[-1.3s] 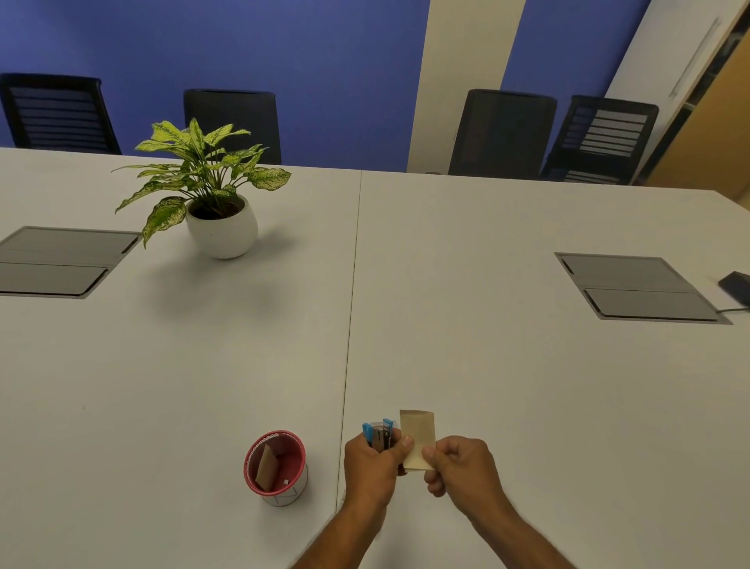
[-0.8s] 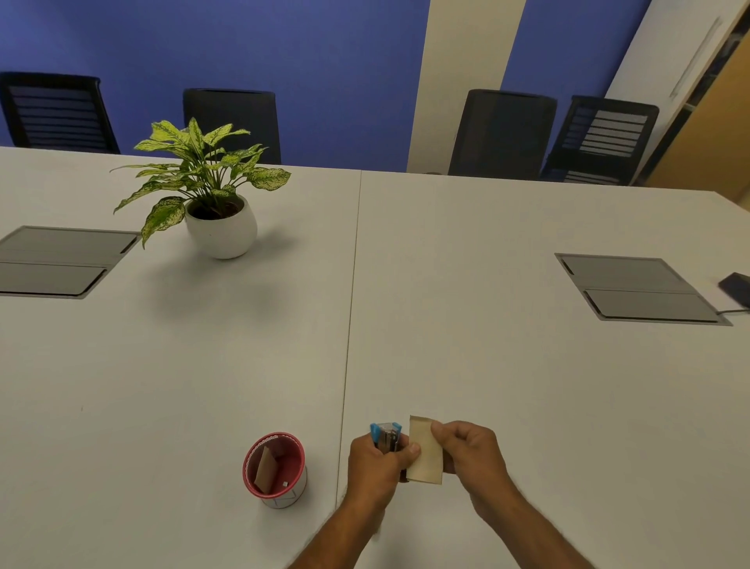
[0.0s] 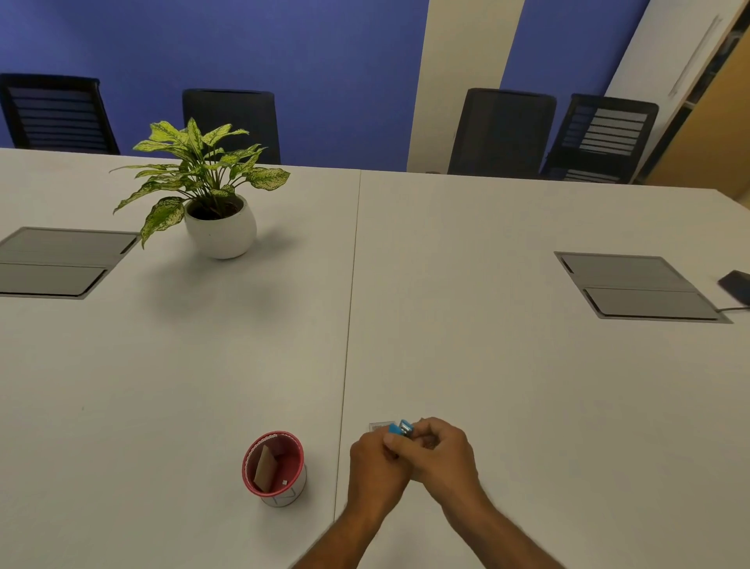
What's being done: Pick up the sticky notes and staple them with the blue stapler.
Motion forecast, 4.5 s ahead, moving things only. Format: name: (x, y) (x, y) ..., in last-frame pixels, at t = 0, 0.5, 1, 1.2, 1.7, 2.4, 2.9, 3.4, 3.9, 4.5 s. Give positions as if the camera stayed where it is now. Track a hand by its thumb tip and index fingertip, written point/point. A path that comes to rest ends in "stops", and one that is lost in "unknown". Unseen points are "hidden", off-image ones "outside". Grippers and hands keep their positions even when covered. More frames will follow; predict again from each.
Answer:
folded beige sticky notes: (418, 445) (414, 443) (410, 433) (403, 428) (414, 440) (422, 447) (420, 444) (425, 446) (424, 446) (417, 433)
blue and metal stapler: (401, 433) (464, 431) (458, 448) (449, 462) (444, 472) (437, 473) (439, 473) (445, 473) (443, 473) (463, 459)
left hand: (422, 433)/(418, 447) (399, 430)/(403, 424) (392, 418)/(398, 410) (387, 416)/(392, 408) (400, 425)/(405, 417) (412, 429)/(416, 421) (429, 433)/(425, 431) (429, 434)/(430, 433) (412, 436)/(417, 435) (399, 428)/(403, 423)
right hand: (389, 437)/(403, 436) (466, 405)/(447, 411) (460, 423)/(427, 431) (441, 436)/(425, 449) (422, 444)/(413, 454) (413, 440)/(410, 451) (419, 444)/(412, 448) (424, 442)/(418, 448) (425, 433)/(416, 447) (429, 442)/(435, 444)

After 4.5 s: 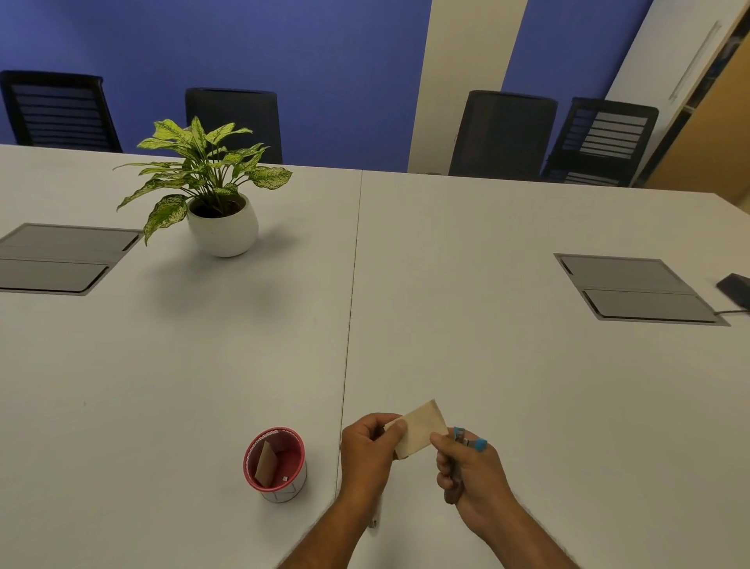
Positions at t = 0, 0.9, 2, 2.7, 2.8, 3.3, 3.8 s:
folded beige sticky notes: (417, 429) (430, 387) (425, 387) (311, 422) (285, 430) (277, 458) hidden
blue and metal stapler: (463, 455) (489, 420) (481, 395) (441, 468) (437, 477) (425, 486) (417, 487)
left hand: (400, 424)/(403, 420) (412, 394)/(419, 391) (408, 391)/(415, 387) (294, 416)/(307, 401) (277, 420)/(288, 407) (268, 448)/(278, 435) (277, 453)/(274, 440)
right hand: (429, 438)/(435, 441) (450, 404)/(457, 382) (437, 378)/(457, 367) (427, 466)/(424, 444) (425, 476)/(424, 453) (416, 482)/(427, 470) (413, 479)/(422, 461)

